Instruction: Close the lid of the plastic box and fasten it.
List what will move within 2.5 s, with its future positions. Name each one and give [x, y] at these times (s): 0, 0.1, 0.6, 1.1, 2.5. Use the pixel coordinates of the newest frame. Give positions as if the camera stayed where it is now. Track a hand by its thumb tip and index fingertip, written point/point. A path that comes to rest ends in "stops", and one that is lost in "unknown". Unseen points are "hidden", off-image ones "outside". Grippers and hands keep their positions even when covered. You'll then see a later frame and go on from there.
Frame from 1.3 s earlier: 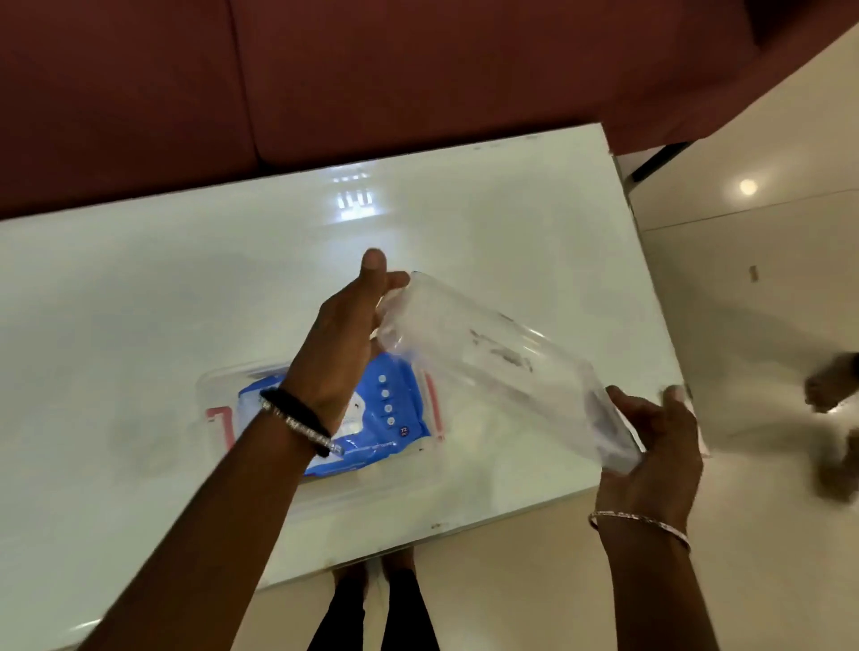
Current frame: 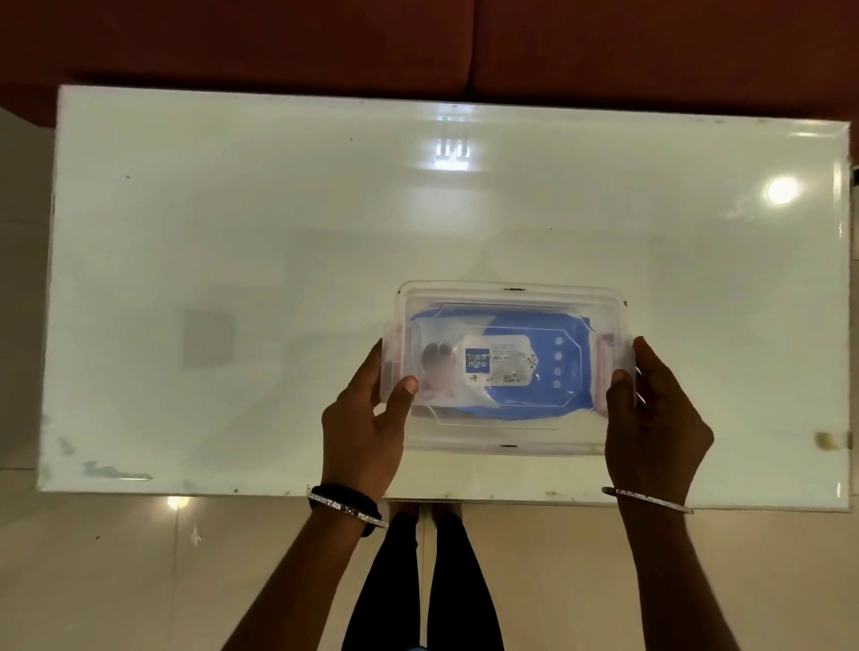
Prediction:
left hand: [411, 376]/[386, 336] [413, 378]/[386, 336] [410, 399]/[394, 355] [414, 393]/[400, 368] [407, 384]/[376, 344]
right hand: [624, 376]/[644, 344] [622, 376]/[643, 342] [609, 388]/[635, 344] [606, 390]/[609, 349] [604, 383]/[611, 362]

